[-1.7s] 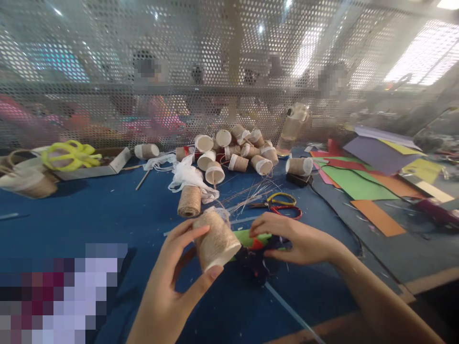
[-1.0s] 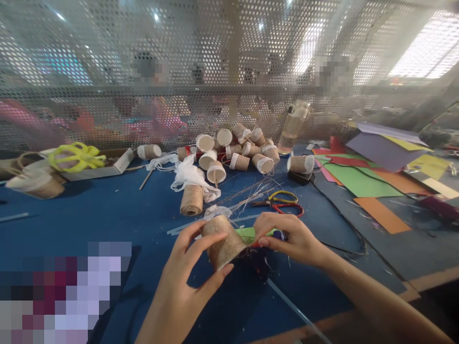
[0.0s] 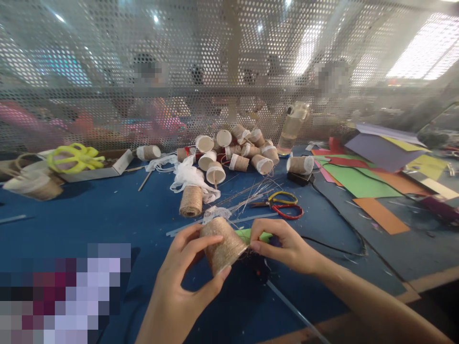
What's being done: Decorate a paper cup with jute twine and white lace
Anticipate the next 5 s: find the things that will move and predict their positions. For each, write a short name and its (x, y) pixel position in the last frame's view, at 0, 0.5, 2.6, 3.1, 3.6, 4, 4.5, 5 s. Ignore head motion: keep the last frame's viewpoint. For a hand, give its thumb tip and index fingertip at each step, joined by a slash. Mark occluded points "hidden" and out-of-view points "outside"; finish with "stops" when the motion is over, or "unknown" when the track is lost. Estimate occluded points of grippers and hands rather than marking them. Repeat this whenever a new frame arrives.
twine-wrapped paper cup: (224, 246) (224, 246) (227, 255) (227, 260) (229, 263) (239, 262) (241, 264) (244, 261)
right hand: (250, 247)/(256, 253) (248, 251)/(257, 258) (253, 237)/(255, 247) (252, 241)/(254, 252) (252, 243)/(254, 252) (257, 246)/(259, 257) (259, 245)/(260, 256) (258, 241)/(261, 250)

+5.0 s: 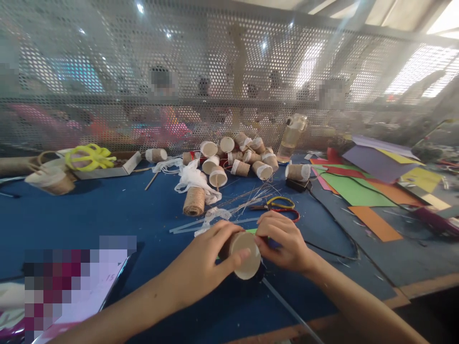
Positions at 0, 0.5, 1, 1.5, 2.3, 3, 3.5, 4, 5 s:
twine-wrapped paper cup: (242, 254) (238, 252) (231, 248) (234, 247) (254, 227) (223, 237) (226, 234) (227, 226) (228, 223)
blue hot glue gun: (261, 269) (261, 269) (261, 269) (261, 269) (254, 260) (290, 246) (290, 231) stops
left hand: (248, 251)/(247, 240) (237, 243)/(248, 234) (227, 229)/(242, 230) (236, 231)/(241, 228) (260, 213)/(268, 215) (220, 219)/(232, 217) (222, 227)/(227, 221) (226, 234)/(223, 222) (225, 234)/(225, 221)
right hand: (255, 237)/(257, 245) (261, 240)/(259, 248) (259, 244)/(257, 248) (280, 257)/(260, 245) (272, 255)/(250, 248) (286, 257)/(290, 249) (280, 240)/(294, 240) stops

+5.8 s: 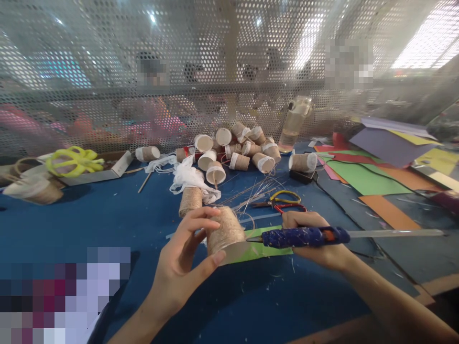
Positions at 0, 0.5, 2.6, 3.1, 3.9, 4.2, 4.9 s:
twine-wrapped paper cup: (227, 235) (225, 235) (219, 228) stops
blue hot glue gun: (301, 237) (299, 237) (252, 261) stops
left hand: (223, 247)/(218, 231) (216, 244)/(214, 228) (213, 226)/(207, 216) (212, 229)/(208, 218) (214, 235)/(209, 226) (213, 240)/(208, 228) (217, 234)/(216, 216)

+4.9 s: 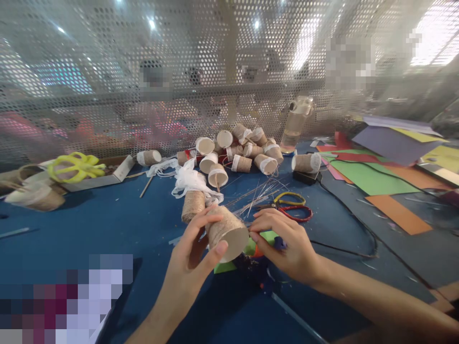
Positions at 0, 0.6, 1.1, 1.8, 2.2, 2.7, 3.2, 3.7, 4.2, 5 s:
twine-wrapped paper cup: (227, 233) (230, 234) (235, 233) (238, 241) (240, 248) (215, 225) (212, 225) (215, 234) (202, 226) (211, 233)
blue hot glue gun: (260, 269) (260, 269) (260, 269) (260, 269) (260, 269) (256, 269) (265, 271) (301, 222) (259, 265) (251, 268)
left hand: (222, 240)/(220, 221) (229, 241)/(221, 221) (221, 234)/(222, 221) (208, 227)/(214, 239) (239, 252)/(231, 223) (204, 219)/(202, 210) (200, 217)/(203, 210) (206, 233)/(205, 221) (193, 223)/(191, 216) (201, 226)/(202, 219)
right hand: (254, 233)/(253, 238) (257, 228)/(254, 232) (257, 226)/(258, 230) (257, 227)/(255, 230) (255, 235)/(253, 238) (276, 255)/(253, 256) (290, 264)/(265, 261) (283, 237)/(294, 234) (270, 266)/(262, 263) (302, 212)/(287, 201)

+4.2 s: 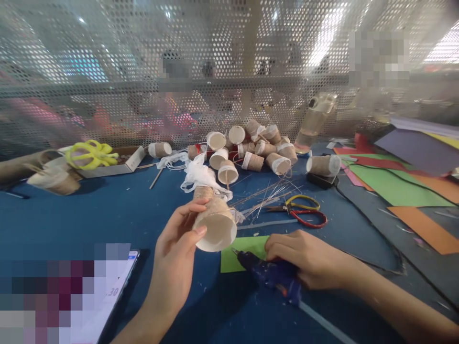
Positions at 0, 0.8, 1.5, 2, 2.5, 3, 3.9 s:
twine-wrapped paper cup: (214, 225) (223, 233) (223, 234) (222, 234) (224, 234) (224, 234) (234, 235)
scissors with red and yellow handles: (297, 209) (306, 212) (343, 203) (332, 209) (337, 205) (345, 198) (303, 268)
left hand: (204, 221)/(204, 214) (213, 225)/(214, 217) (214, 224)/(215, 217) (214, 224)/(216, 217) (214, 224)/(215, 218) (214, 227)/(214, 219) (227, 244)/(238, 238)
right hand: (281, 272)/(272, 268) (316, 217)/(300, 204) (330, 202)/(311, 185) (329, 230)/(315, 188) unknown

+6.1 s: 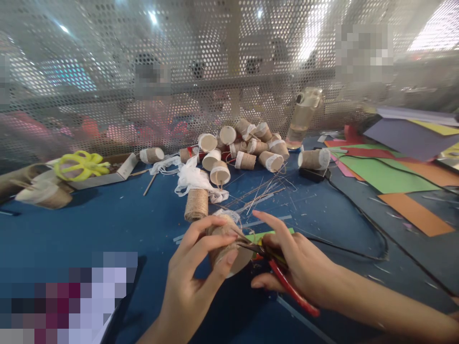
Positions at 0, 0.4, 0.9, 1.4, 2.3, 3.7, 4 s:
left hand: (226, 249)/(235, 244) (227, 251)/(236, 244) (228, 251)/(238, 245) (225, 255)/(247, 253) (226, 254)/(249, 255) stops
right hand: (251, 287)/(249, 224) (253, 288)/(255, 253) (253, 288)/(259, 257) (255, 289)/(260, 258) (256, 291)/(260, 258) (259, 304)/(263, 260) (257, 301)/(263, 260)

